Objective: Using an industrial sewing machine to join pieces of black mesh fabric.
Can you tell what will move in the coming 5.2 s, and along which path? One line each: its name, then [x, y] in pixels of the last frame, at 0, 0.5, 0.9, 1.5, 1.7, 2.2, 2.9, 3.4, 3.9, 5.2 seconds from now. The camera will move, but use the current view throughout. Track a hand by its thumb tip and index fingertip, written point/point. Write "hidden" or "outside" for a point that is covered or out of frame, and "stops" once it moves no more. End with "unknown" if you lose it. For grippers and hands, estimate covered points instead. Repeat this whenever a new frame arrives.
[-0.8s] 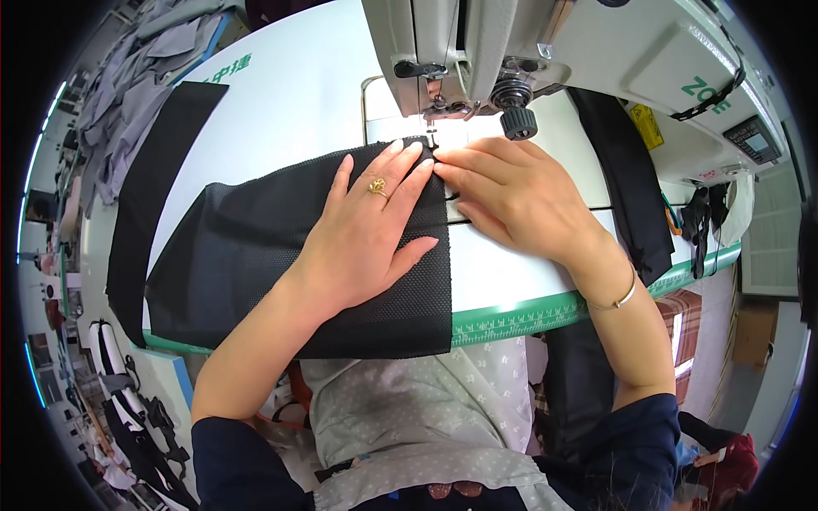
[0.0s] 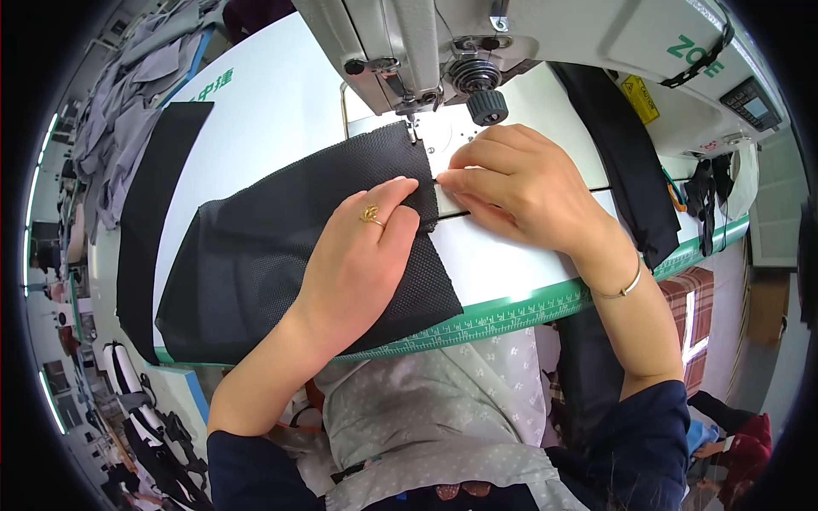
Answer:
black mesh fabric panel: [307, 249] [302, 257] [300, 250] [300, 226] [302, 225] [433, 253] [444, 249] [445, 248] [460, 231] [467, 245]
left hand: [400, 236]/[406, 225] [413, 259]/[417, 194] [392, 237]/[414, 168] [402, 200]/[403, 141] [357, 182]/[355, 132] [374, 385]/[381, 325] [418, 244]/[418, 167] [403, 239]/[402, 180] [411, 357]/[414, 331] [431, 362]/[430, 365]
right hand: [462, 193]/[463, 183] [461, 201]/[449, 187] [466, 196]/[444, 167] [462, 192]/[453, 162] [455, 228]/[445, 198] [548, 138]/[533, 115] [463, 304]/[451, 222] [497, 264]/[491, 198] [511, 341]/[509, 302] [547, 324]/[545, 308]

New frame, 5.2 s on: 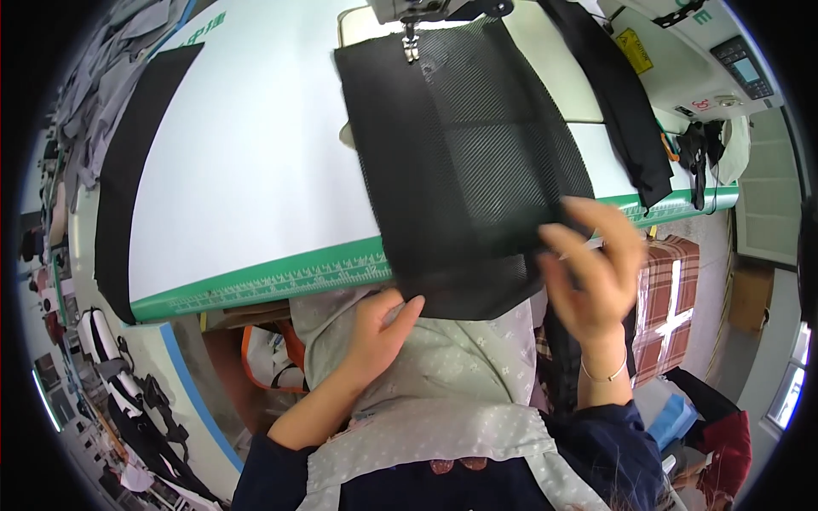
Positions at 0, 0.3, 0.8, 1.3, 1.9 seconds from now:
black mesh fabric panel: [463, 172] [465, 166] [467, 158] [457, 137] [455, 123]
left hand: [421, 301]/[420, 306] [401, 282]/[408, 255] [397, 197]/[428, 116] [390, 144]/[419, 97] [387, 113]/[410, 81]
right hand: [546, 255]/[546, 232] [483, 281]/[461, 231] [468, 285]/[449, 225] [466, 237]/[443, 170] [457, 160]/[431, 101]

